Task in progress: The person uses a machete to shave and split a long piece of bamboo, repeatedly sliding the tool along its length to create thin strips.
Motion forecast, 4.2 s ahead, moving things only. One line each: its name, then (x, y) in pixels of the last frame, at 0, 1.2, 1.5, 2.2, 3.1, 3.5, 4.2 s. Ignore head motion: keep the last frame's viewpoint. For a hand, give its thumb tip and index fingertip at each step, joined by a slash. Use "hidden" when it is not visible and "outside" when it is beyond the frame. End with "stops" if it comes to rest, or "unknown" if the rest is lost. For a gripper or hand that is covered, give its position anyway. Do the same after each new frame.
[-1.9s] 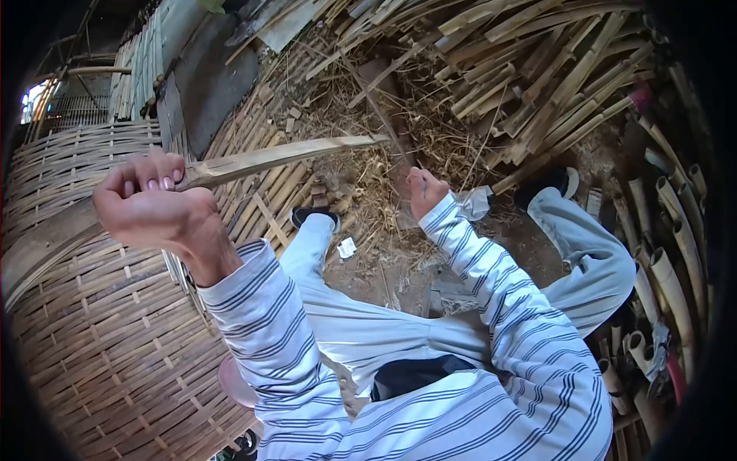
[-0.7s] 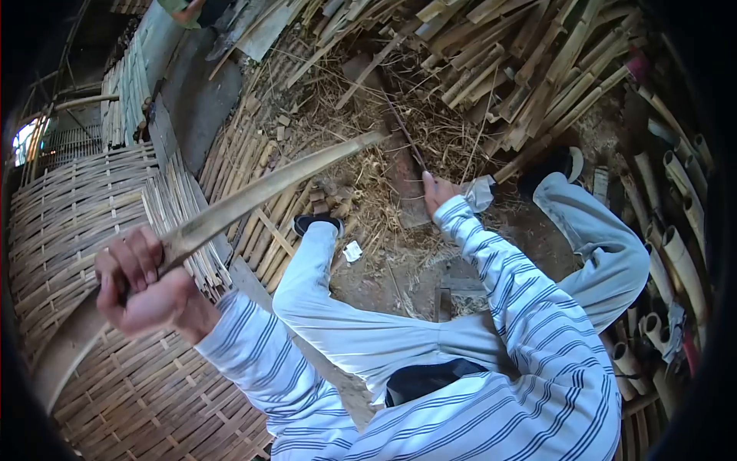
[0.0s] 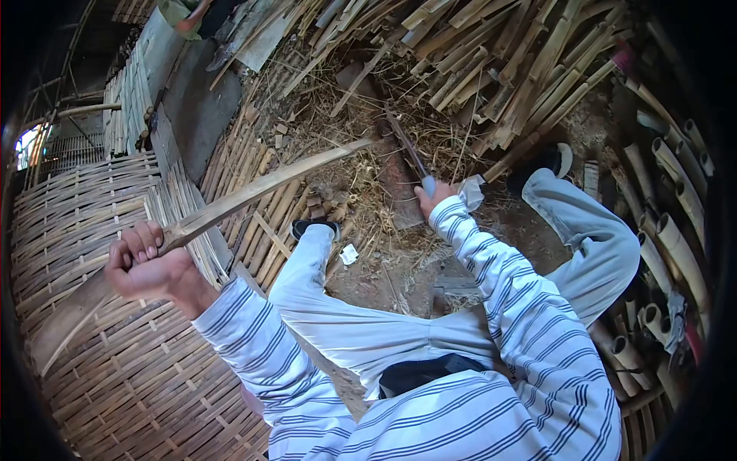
long split bamboo slat: (196, 224) (199, 238) (186, 214) (194, 201) (193, 211) (198, 223) (186, 230)
machete with blue-grey handle: (409, 146) (382, 187) (382, 170) (385, 180) (296, 171) (306, 154) (332, 159)
left hand: (114, 247)/(130, 263) (124, 266)/(139, 282) (107, 233)/(124, 249) (104, 226)/(120, 241) (87, 269)/(97, 261) (81, 277)/(109, 275) (79, 273)/(101, 299)
right hand: (416, 190)/(430, 184) (391, 212)/(399, 209) (403, 198)/(414, 202) (387, 204)/(399, 197) (344, 209)/(357, 208) (358, 207)/(364, 202) (367, 201)/(375, 202)

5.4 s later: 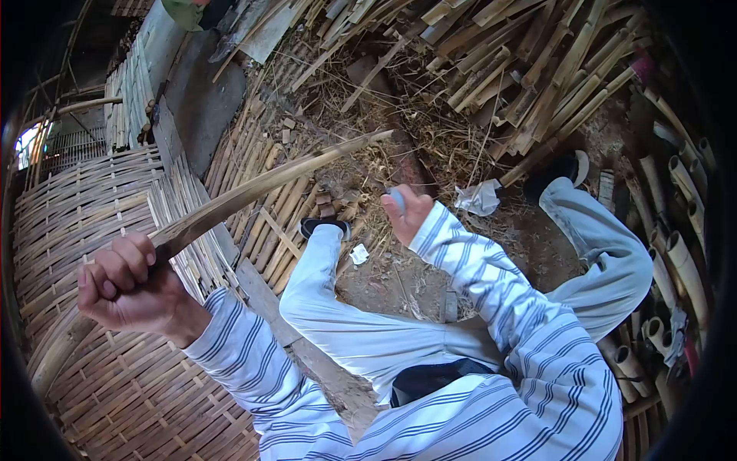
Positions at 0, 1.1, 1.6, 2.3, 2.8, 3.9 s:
long split bamboo slat: (193, 226) (179, 223) (183, 223) (195, 217) (194, 216) (44, 232)
machete with blue-grey handle: (364, 171) (354, 166) (380, 156) (402, 150) (411, 165) (373, 37)
left hand: (83, 267)/(114, 297) (84, 251)/(105, 277) (82, 245)/(101, 269) (85, 260)/(113, 284) (90, 263)/(115, 286) unknown
right hand: (390, 194)/(398, 197) (386, 199)/(398, 199) (385, 187)/(395, 190) (405, 166)/(418, 171) (412, 190)/(425, 192) (394, 210)/(421, 132)

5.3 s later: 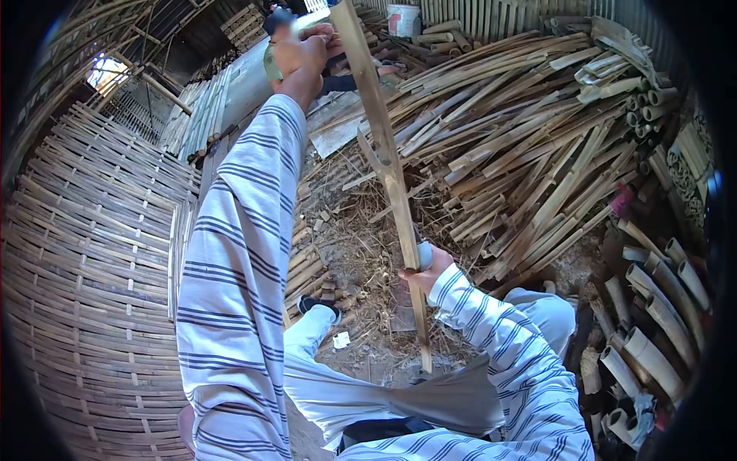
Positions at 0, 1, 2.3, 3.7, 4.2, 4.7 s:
long split bamboo slat: (386, 156) (483, 193) (257, 237) (257, 233) (252, 246) (252, 248)
machete with blue-grey handle: (390, 190) (507, 167) (435, 282) (391, 264) (399, 273) (380, 247)
left hand: (320, 35)/(329, 26) (422, 327)/(413, 300) (269, 217)/(271, 238) (272, 215)/(279, 235) (269, 227)/(272, 244) (269, 231)/(273, 247)
right hand: (403, 273)/(412, 257) (468, 194)/(466, 196) (419, 299)/(422, 310) (406, 290)/(413, 299) (406, 289)/(412, 296) (395, 274)/(399, 281)

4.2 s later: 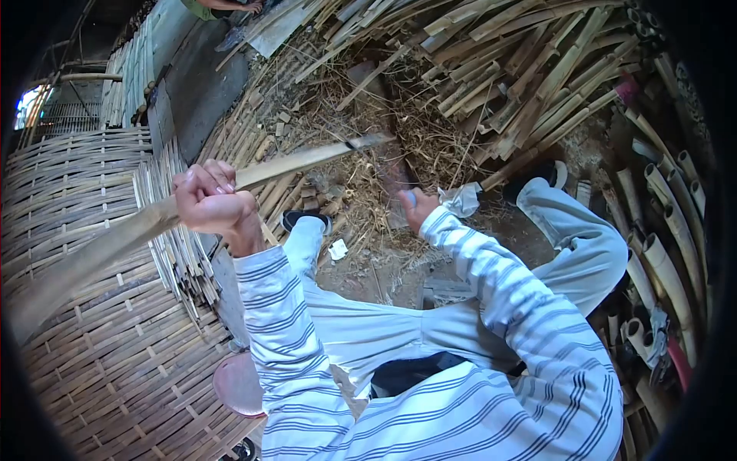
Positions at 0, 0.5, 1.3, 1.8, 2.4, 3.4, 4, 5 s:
long split bamboo slat: (173, 211) (173, 214) (176, 194) (171, 204) (177, 176) (187, 134) (167, 172) (173, 174)
machete with blue-grey handle: (389, 168) (357, 139) (379, 167) (379, 166) (400, 140) (396, 151) (392, 166) (391, 140)
left hand: (187, 172)/(200, 194) (189, 178)/(201, 198) (193, 158)/(206, 181) (189, 168)/(203, 189) (196, 136)/(210, 160) (216, 99)/(224, 127) (190, 134)/(202, 157) (196, 132)/(210, 160)
right hand: (403, 188)/(411, 194) (385, 171)/(392, 178) (409, 201)/(419, 208) (408, 199)/(416, 209) (421, 177)/(426, 195) (402, 176)/(408, 182) (411, 192)/(418, 202) (418, 182)/(422, 197)

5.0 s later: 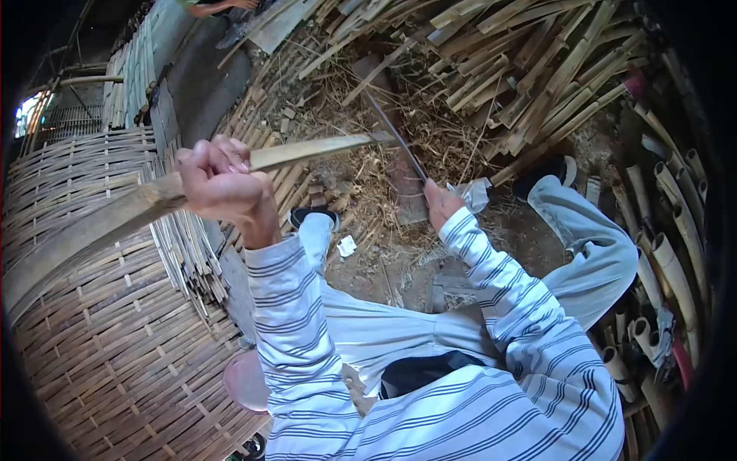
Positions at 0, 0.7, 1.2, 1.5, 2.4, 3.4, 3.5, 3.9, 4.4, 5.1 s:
long split bamboo slat: (173, 190) (178, 198) (173, 198) (174, 192) (166, 159) (175, 148) (176, 150) (175, 153) (179, 150) (166, 178)
machete with blue-grey handle: (400, 138) (394, 161) (385, 157) (397, 180) (429, 131) (386, 142) (372, 123) (366, 93) (357, 96) (372, 122)
left hand: (194, 144)/(210, 173) (200, 153)/(214, 181) (195, 154)/(208, 179) (199, 151)/(211, 176) (197, 109)/(210, 140) (203, 106)/(215, 134) (204, 109)/(215, 136) (203, 114)/(218, 141) (205, 112)/(219, 143) (189, 138)/(201, 158)
right hand: (428, 182)/(432, 197) (416, 194)/(423, 210) (410, 187)/(420, 197) (422, 200)/(432, 207) (445, 172)/(450, 169) (416, 181)/(419, 176) (408, 180)/(412, 174) (395, 145)/(402, 146) (383, 139)/(392, 144) (400, 157)/(410, 160)

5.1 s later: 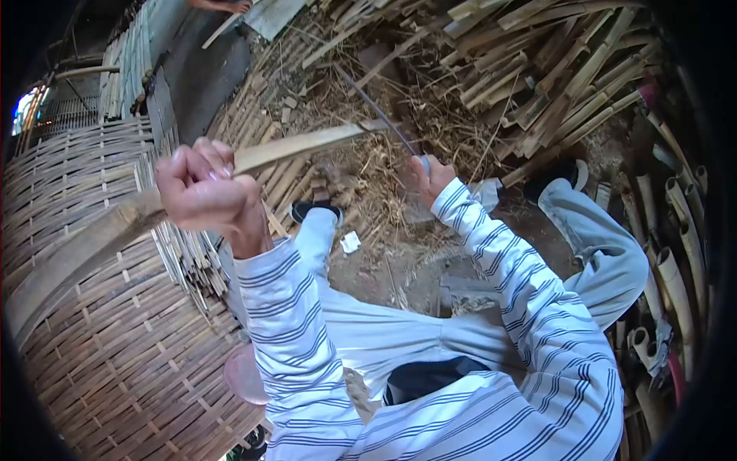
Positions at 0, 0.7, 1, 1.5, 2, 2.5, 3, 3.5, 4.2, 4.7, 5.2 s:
long split bamboo slat: (154, 205) (159, 202) (157, 211) (165, 200) (161, 200) (158, 228) (156, 224) (157, 230) (163, 232) (153, 236) (185, 221)
machete with blue-grey handle: (386, 120) (400, 146) (394, 116) (379, 117) (366, 116) (365, 118) (348, 128) (305, 124) (260, 137) (290, 137) (244, 140)
left hand: (177, 153)/(194, 178) (188, 151)/(207, 179) (181, 157)/(198, 184) (192, 145)/(202, 174) (190, 148)/(202, 179) (174, 181)/(190, 205) (175, 186)/(188, 210) (173, 189)/(188, 212) (175, 182)/(204, 202) (74, 237)/(98, 231) (105, 230)/(127, 261)
right hand: (415, 160)/(425, 162) (412, 174)/(422, 172) (422, 174)/(429, 179) (409, 169)/(417, 171) (386, 156)/(396, 157) (379, 150)/(390, 147) (368, 158)/(380, 159) (349, 176)/(362, 169) (325, 216)/(341, 202) (332, 209)/(348, 195) (308, 206)/(330, 195)

